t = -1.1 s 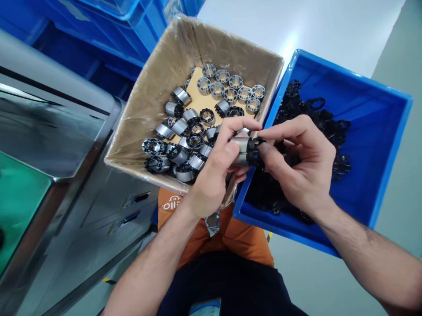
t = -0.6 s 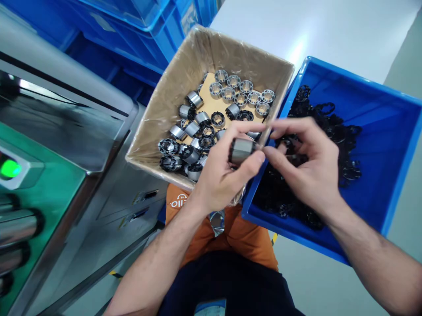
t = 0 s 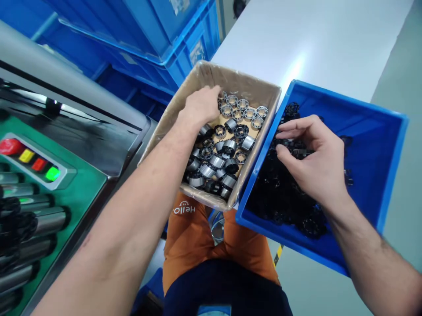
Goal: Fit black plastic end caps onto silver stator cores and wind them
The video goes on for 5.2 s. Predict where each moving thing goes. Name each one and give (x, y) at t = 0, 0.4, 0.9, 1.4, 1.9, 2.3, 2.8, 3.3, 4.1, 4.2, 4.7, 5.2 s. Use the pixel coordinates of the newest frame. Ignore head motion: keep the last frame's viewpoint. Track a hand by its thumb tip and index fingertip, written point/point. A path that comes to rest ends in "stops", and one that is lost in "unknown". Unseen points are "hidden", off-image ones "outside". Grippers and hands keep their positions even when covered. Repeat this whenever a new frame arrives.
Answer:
silver stator core: (214, 90) (213, 85) (229, 153) (232, 158) (235, 160) (237, 162) (247, 178) (233, 152) (239, 162) (240, 165) (223, 134) (210, 108)
silver stator core: (213, 100) (214, 96) (230, 171) (232, 177) (234, 179) (235, 181) hidden hidden hidden hidden hidden hidden
black plastic end cap: hidden (276, 140) (260, 152) (244, 160) (247, 161) (247, 163) (241, 182) (238, 176) (232, 166) (232, 165) hidden hidden
black plastic end cap: hidden hidden hidden hidden hidden hidden hidden (261, 156) (251, 165) (252, 165) hidden hidden
left hand: (220, 113)/(222, 96) (226, 106)/(216, 94) (218, 127)/(237, 144) (234, 156)/(249, 148) (231, 151)/(251, 150) (240, 150)/(254, 147) (273, 191)/(264, 179) (239, 140)/(246, 139) (255, 163)/(263, 148) (261, 168)/(257, 145) (235, 137)/(218, 119) (236, 139)/(235, 142)
right hand: (275, 148)/(278, 133) (269, 143)/(277, 133) (252, 170)/(262, 147) (235, 180)/(246, 154) (234, 183)/(247, 158) (235, 187)/(247, 159) (280, 155)/(264, 152) (259, 155)/(259, 143) (251, 163)/(246, 161) (259, 154)/(250, 151) (279, 158)/(284, 137) (288, 150)/(289, 138)

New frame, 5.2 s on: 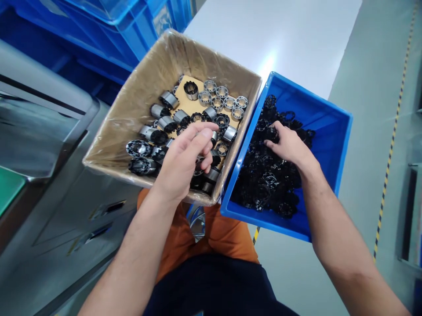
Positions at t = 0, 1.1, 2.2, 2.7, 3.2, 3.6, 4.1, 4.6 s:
silver stator core: hidden (206, 148) (215, 151) (215, 154) (217, 155) (203, 143) (219, 146) (218, 153)
black plastic end cap: (272, 134) (275, 126) (229, 153) (229, 156) (227, 158) (206, 143) hidden hidden
black plastic end cap: hidden hidden hidden hidden hidden (241, 152) (235, 155) (226, 153)
left hand: (221, 128)/(218, 132) (215, 125)/(219, 142) (214, 138)/(227, 140) (219, 145)/(232, 130) (246, 133)/(239, 119) (203, 129)/(224, 125) (217, 134)/(226, 132) (212, 136)/(233, 137)
right hand: (265, 144)/(266, 132) (266, 128)/(264, 123) (224, 172)/(230, 141) (220, 175)/(227, 142) (224, 170)/(220, 159) (229, 173)/(235, 139) (223, 176)/(232, 140) (221, 172)/(227, 140)

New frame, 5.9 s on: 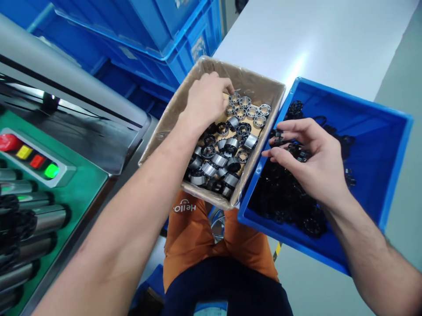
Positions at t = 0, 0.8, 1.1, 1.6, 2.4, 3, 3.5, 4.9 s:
silver stator core: hidden (228, 139) (235, 156) (238, 161) (242, 160) (243, 163) (225, 129) hidden
silver stator core: hidden (224, 164) (233, 177) (234, 179) hidden hidden hidden (244, 165)
black plastic end cap: (277, 140) (262, 156) (246, 161) (246, 162) hidden hidden hidden hidden
black plastic end cap: hidden hidden hidden hidden (258, 163) (250, 165) hidden hidden
left hand: (232, 105)/(231, 99) (212, 111)/(232, 131) (228, 136)/(245, 151) (241, 149)/(255, 144) (238, 145)/(253, 154) (250, 154)/(266, 145) (227, 142)/(222, 119) (242, 151)/(262, 150)
right hand: (267, 151)/(274, 129) (255, 174)/(260, 143) (244, 176)/(242, 157) (243, 176)/(242, 155) (243, 182)/(249, 151) (238, 181)/(246, 159) (270, 173)/(273, 156) (260, 160)/(254, 163)

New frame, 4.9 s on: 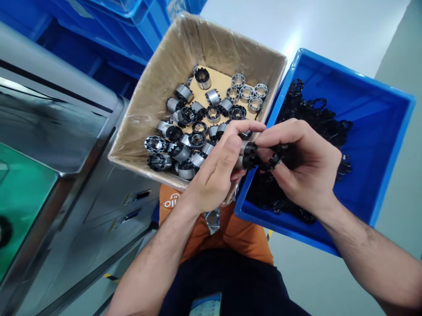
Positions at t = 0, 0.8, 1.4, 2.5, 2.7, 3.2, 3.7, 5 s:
silver stator core: (244, 154) (244, 156) (223, 157) (238, 152) (190, 125) hidden hidden hidden
silver stator core: (238, 81) (238, 81) (238, 81) (238, 81) (238, 81) (231, 74) (217, 60) (239, 149)
silver stator core: (233, 94) (233, 94) (233, 94) (233, 94) (233, 94) (231, 92) (226, 89) hidden
black plastic end cap: (251, 155) (250, 157) hidden (227, 151) hidden hidden hidden hidden
black plastic end cap: (272, 160) (271, 160) (264, 161) (250, 153) hidden hidden hidden hidden
left hand: (242, 135)/(263, 136) (247, 137)/(259, 127) (218, 105)/(230, 151) (264, 157)/(262, 136) (218, 128)/(198, 114) (234, 95)/(240, 86) (236, 60)/(229, 69) (238, 135)/(260, 134)
right hand: (262, 148)/(256, 152) (257, 154)/(255, 154) (247, 169)/(276, 155) (256, 146)/(257, 142) (269, 137)/(277, 132) (267, 156)/(262, 141) (281, 129)/(291, 114) (246, 168)/(255, 147)

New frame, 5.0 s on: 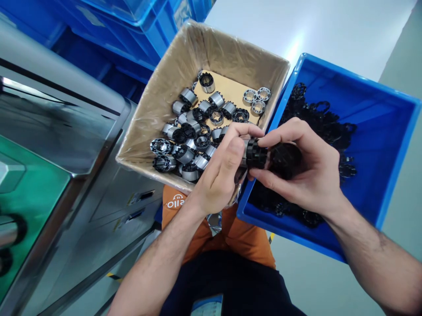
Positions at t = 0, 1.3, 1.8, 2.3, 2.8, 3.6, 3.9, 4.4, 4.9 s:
silver stator core: (243, 153) (244, 149) (246, 150) (179, 123) (167, 114) stops
silver stator core: hidden hidden hidden hidden (214, 129) (246, 161) (249, 163) (250, 161) (230, 155)
black plastic end cap: hidden hidden hidden (294, 130) (273, 149) (255, 164) (256, 166) (257, 162) hidden
left hand: (242, 139)/(263, 138) (235, 129)/(257, 140) (236, 131)/(258, 138) (216, 125)/(196, 110) (234, 124)/(218, 110) (237, 140)/(275, 150) (238, 145)/(268, 160) (254, 139)/(264, 137) (251, 134)/(247, 158)
right hand: (249, 171)/(258, 151) (247, 170)/(254, 137) (247, 171)/(250, 141) (269, 139)/(294, 106) (266, 146)/(267, 126) (257, 159)/(256, 162) (256, 170)/(255, 173) (264, 154)/(254, 162) (285, 145)/(298, 101)

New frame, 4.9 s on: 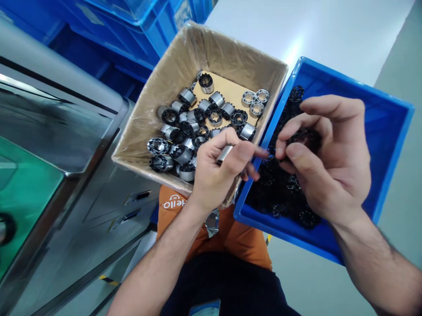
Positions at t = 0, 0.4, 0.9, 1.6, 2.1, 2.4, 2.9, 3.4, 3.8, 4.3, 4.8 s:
silver stator core: (228, 156) (241, 168) (249, 152) (251, 160) (248, 158) (249, 159) (186, 130) hidden hidden hidden hidden
silver stator core: (249, 98) (249, 98) (249, 98) (249, 98) (249, 98) (249, 98) (249, 98) (249, 90) (249, 83) (235, 168) (235, 170)
silver stator core: (262, 97) (262, 97) (262, 97) (262, 97) (262, 97) (262, 97) (262, 97) (262, 97) (259, 64) (244, 141) (227, 146)
black plastic end cap: hidden hidden (269, 156) (262, 164) (256, 159) (257, 161) hidden hidden hidden hidden hidden
black plastic end cap: hidden hidden hidden hidden hidden hidden hidden hidden (286, 149) (283, 154) (298, 141)
left hand: (249, 136)/(245, 159) (287, 178)/(272, 166) (244, 132)/(260, 142) (250, 133)/(267, 151) (244, 126)/(266, 153) (244, 131)/(269, 154) (213, 134)/(193, 116) (242, 104)/(261, 99) (248, 98)/(254, 75) (259, 119)/(246, 136) (261, 132)/(245, 151)
right hand: (283, 147)/(295, 104) (264, 181)/(246, 141) (268, 155)/(263, 147) (261, 160)/(255, 166) (262, 151)/(255, 160) (258, 158)/(252, 164) (273, 159)/(273, 143) (278, 174)/(274, 160) (283, 158)/(280, 151) (285, 163)/(277, 158) (290, 147)/(282, 142)

